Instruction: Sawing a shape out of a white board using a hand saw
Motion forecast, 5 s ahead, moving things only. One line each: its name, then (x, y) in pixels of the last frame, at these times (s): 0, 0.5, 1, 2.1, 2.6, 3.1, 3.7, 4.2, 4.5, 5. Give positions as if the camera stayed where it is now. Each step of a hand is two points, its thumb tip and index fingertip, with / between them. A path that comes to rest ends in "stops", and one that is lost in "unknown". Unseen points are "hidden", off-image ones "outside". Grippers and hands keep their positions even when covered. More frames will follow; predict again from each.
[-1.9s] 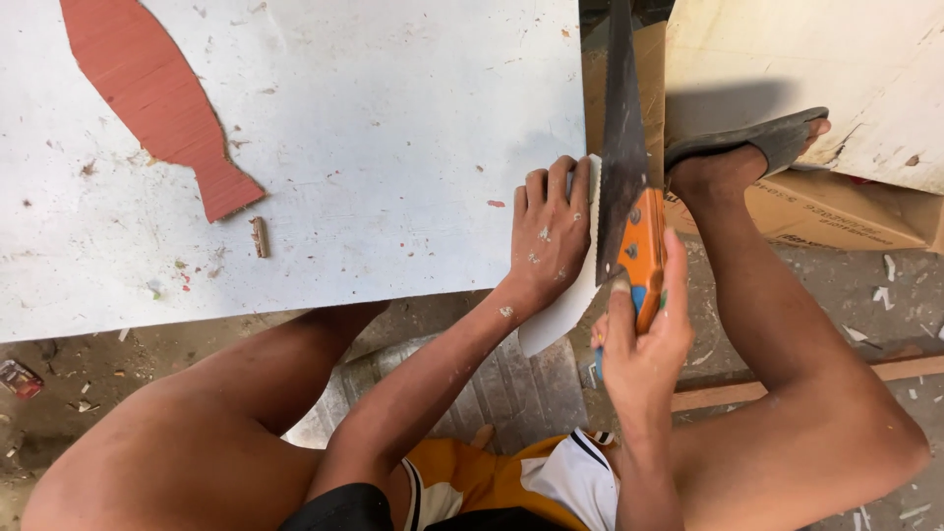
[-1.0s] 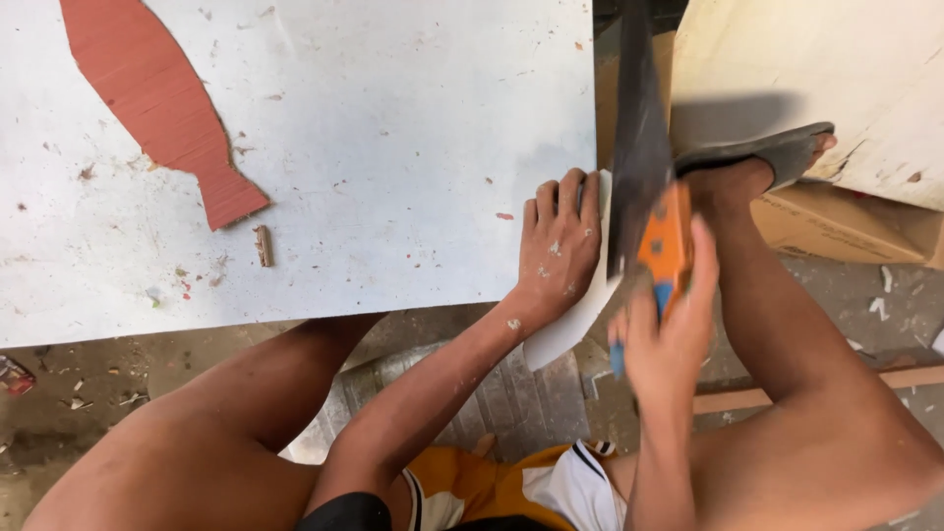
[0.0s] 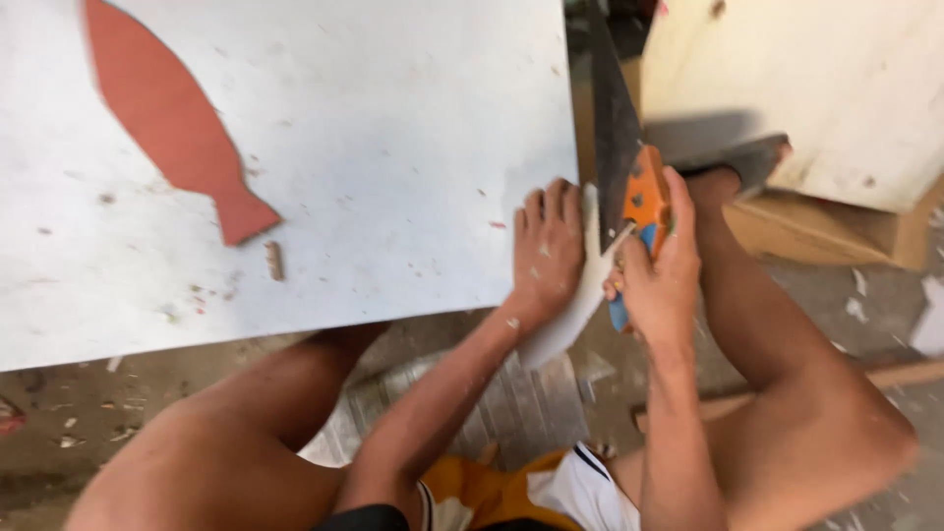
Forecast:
hand saw with orange and blue handle: (621, 152) (625, 143) (624, 144) (630, 139) (618, 109) (723, 148) (639, 256) (642, 285) (616, 138) (659, 221)
white fish-shaped board piece: (575, 283) (570, 267) (570, 272) (573, 277) (585, 271) (583, 258) (583, 266) (585, 254) (581, 258) (589, 256)
left hand: (565, 207)/(571, 178) (564, 201)/(570, 188) (567, 197)/(568, 198) (565, 202)/(572, 196) (574, 199)/(579, 195) (580, 183)/(585, 165) (561, 229)/(573, 187) (564, 222)/(577, 178) stops
right hand: (632, 240)/(665, 161) (639, 238)/(684, 174) (629, 228)/(671, 155) (646, 202)/(676, 141) (636, 130)/(665, 83) (714, 258)/(782, 184) (651, 370)/(684, 307) (663, 405)/(702, 335) (636, 213)/(661, 149) (680, 326)/(718, 250)

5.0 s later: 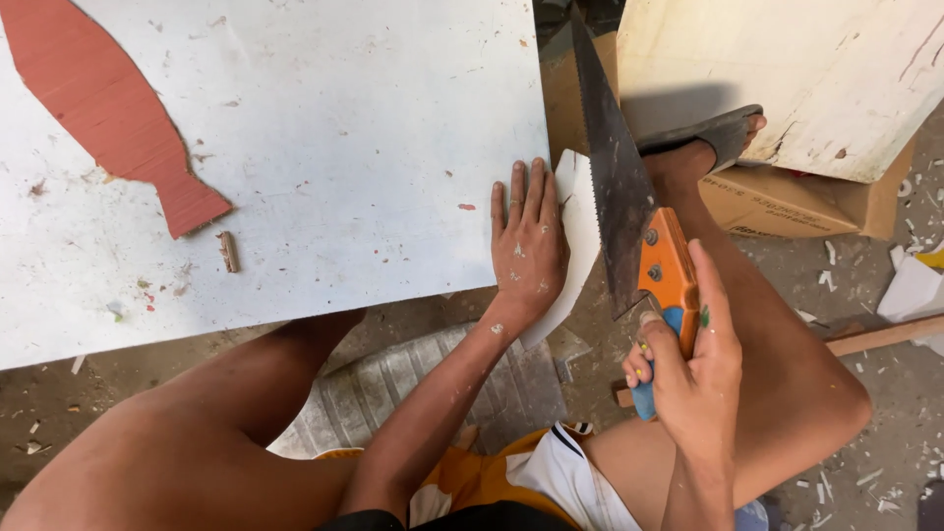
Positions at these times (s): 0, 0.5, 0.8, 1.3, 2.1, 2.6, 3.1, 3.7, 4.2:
hand saw with orange and blue handle: (631, 209) (633, 281) (634, 303) (634, 281) (612, 241) (586, 101) (635, 244) (621, 206) (628, 252)
right hand: (654, 317)/(690, 239) (656, 404)/(696, 332) (660, 430)/(699, 361) (657, 384)/(699, 315) (633, 351)/(665, 276) (608, 133)/(622, 75) (656, 353)/(689, 275) (619, 305)/(657, 230) (653, 394)/(693, 334)

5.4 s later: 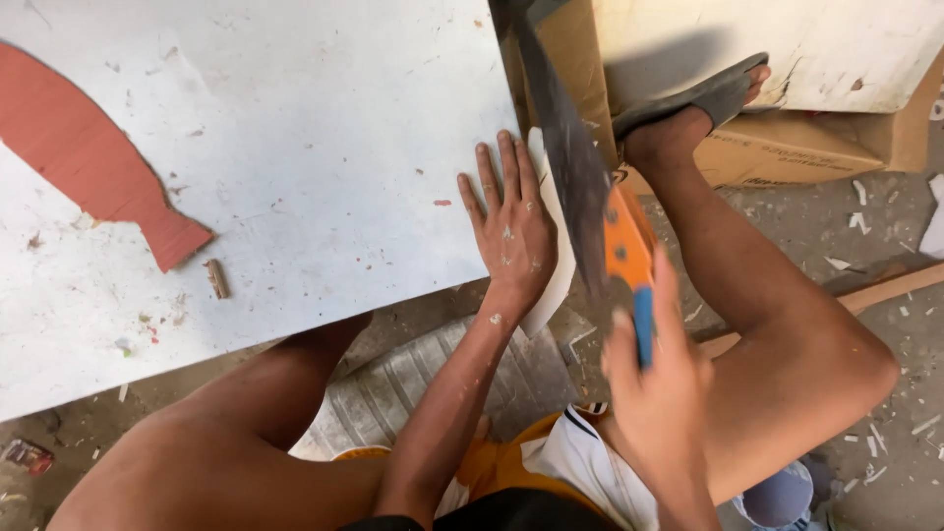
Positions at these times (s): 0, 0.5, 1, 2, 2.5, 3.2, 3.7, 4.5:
hand saw with orange and blue handle: (592, 192) (544, 67) (608, 230) (565, 88) (630, 225) (579, 110) (642, 244) (631, 84)
left hand: (519, 193)/(518, 137) (532, 180)/(519, 134) (519, 195)/(522, 133) (536, 191)/(525, 128) (522, 190)/(523, 131) (527, 188)/(521, 130) (525, 187)/(522, 130) (541, 179)/(529, 145)
right hand: (624, 314)/(659, 248) (584, 149)/(606, 67) (649, 360)/(691, 289) (592, 167)/(629, 87) (683, 327)/(716, 238) (602, 230)/(641, 150) (702, 354)/(739, 254) (659, 223)/(716, 159)

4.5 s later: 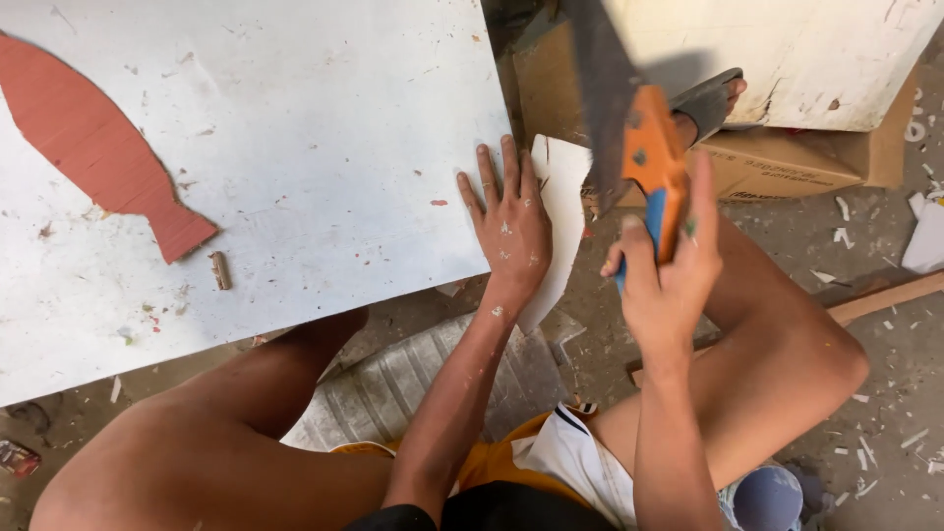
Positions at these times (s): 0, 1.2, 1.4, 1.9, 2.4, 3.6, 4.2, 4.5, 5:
hand saw with orange and blue handle: (615, 96) outside outside outside outside outside outside outside outside
white fish-shaped board piece: (550, 232) (559, 188) (566, 181) (569, 185) (570, 180) (590, 187) (589, 203) (605, 212) (614, 229)
left hand: (536, 186)/(524, 154) (549, 87)/(565, 134) (554, 67)/(570, 129) (543, 72)/(569, 93) (539, 74)/(572, 132) (562, 73)/(585, 152) (615, 35)/(582, 150) (649, 43)/(609, 159) (663, 46)/(629, 173)
right hand: (642, 223)/(693, 164) (646, 107)/(657, 118) (640, 104)/(658, 118) (643, 114)/(660, 122) (643, 113)/(670, 105) (687, 111)/(666, 126) (668, 103)/(671, 136) (687, 109)/(680, 131) (736, 118)/(680, 134)

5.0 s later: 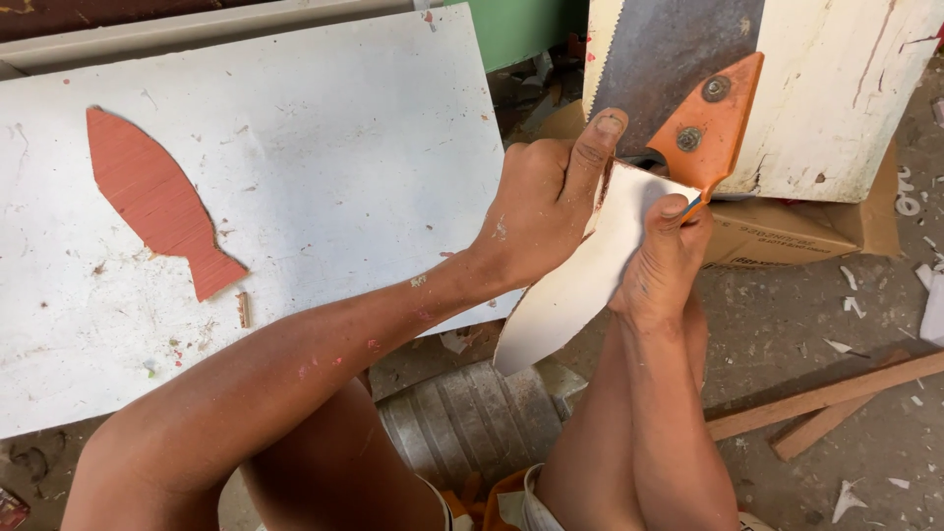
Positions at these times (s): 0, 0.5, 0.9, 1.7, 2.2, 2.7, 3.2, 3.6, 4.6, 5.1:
hand saw with orange and blue handle: (686, 74) (660, 70) (755, 78) (666, 81) (702, 90) (710, 126) (721, 99) (718, 111) (726, 143) (727, 130)
white fish-shaped board piece: (586, 265) (580, 271) (548, 139) (567, 147) (562, 137) (580, 163) (591, 142) (593, 152) (598, 170) (606, 166)
left hand: (610, 117)/(596, 218) (606, 139)/(570, 203) (507, 124)/(501, 121) (586, 178)/(564, 185) (562, 143)/(538, 156) (579, 157)/(550, 178) (602, 205)/(565, 186) (608, 206)/(575, 199) (616, 221)/(591, 204) (620, 219)/(583, 207)
right hand: (678, 173)/(640, 189) (651, 155)/(639, 189) (660, 155)/(672, 198) (595, 194)/(631, 219) (603, 192)/(633, 230) (620, 203)/(630, 232) (639, 168)/(660, 219) (628, 176)/(664, 216) (617, 207)/(694, 176) (625, 197)/(674, 224)

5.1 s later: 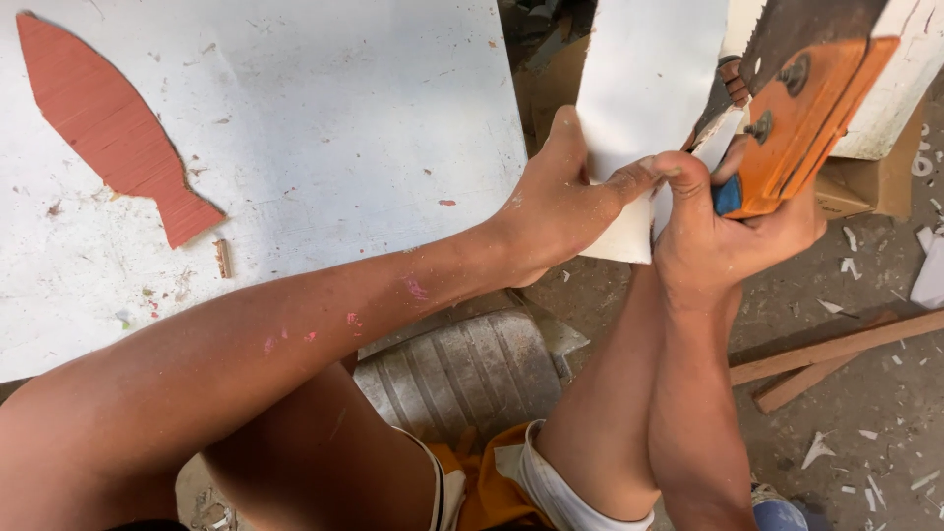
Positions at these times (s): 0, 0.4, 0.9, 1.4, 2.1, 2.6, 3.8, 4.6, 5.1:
hand saw with orange and blue handle: (799, 56) (822, 92) (820, 101) (841, 63) (707, 81) (741, 126) (624, 144) (608, 138) (572, 145)
white fish-shaped board piece: (643, 100) (645, 109) (649, 115) (671, 106) (489, 122) (501, 124) (505, 117) (499, 165) (481, 191)
left hand: (655, 165)/(610, 150) (656, 167)/(618, 149) (662, 175)/(625, 154) (657, 192)/(629, 202) (497, 175)/(466, 178) (510, 170)/(536, 117) (526, 93)/(506, 60) (543, 135)/(531, 122) (522, 163)/(521, 151)
right hand: (663, 138)/(715, 173) (674, 137)/(717, 188) (662, 148)/(713, 204) (706, 130)/(741, 173) (690, 167)/(676, 178) (731, 209)/(722, 219) (645, 227)/(654, 242) (625, 223)/(632, 236) (601, 233)/(597, 246)

